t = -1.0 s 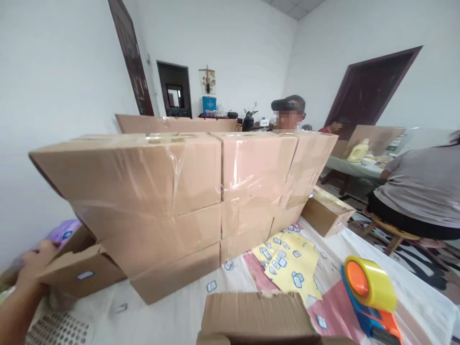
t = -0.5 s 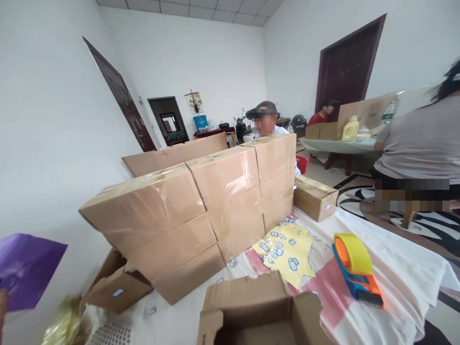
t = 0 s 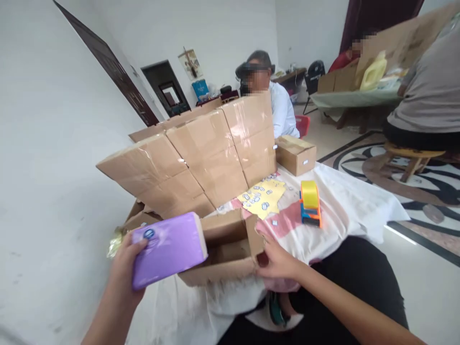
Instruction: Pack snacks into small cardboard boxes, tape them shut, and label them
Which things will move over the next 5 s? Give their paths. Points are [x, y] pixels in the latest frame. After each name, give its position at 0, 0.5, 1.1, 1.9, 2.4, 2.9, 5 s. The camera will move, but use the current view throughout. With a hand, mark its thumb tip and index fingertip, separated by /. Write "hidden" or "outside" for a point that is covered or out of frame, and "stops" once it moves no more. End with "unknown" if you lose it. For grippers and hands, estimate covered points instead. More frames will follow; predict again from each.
purple snack packet: [169, 249] [231, 253] [225, 253] [236, 251] hidden hidden hidden
small brown cardboard box: [224, 251] [220, 260] [216, 268] [233, 259] [251, 249] [246, 244] [252, 240]
left hand: [148, 242]/[146, 234] [217, 240]/[216, 225] [226, 258]/[236, 253] [214, 292]/[205, 261] [240, 255]/[238, 233] [258, 253]/[253, 230] [332, 244]/[339, 258]
right hand: [256, 273]/[248, 234] [258, 278]/[250, 234] [261, 267]/[246, 240] [259, 228]/[248, 206] [285, 237]/[272, 217] [326, 195]/[321, 194] unknown

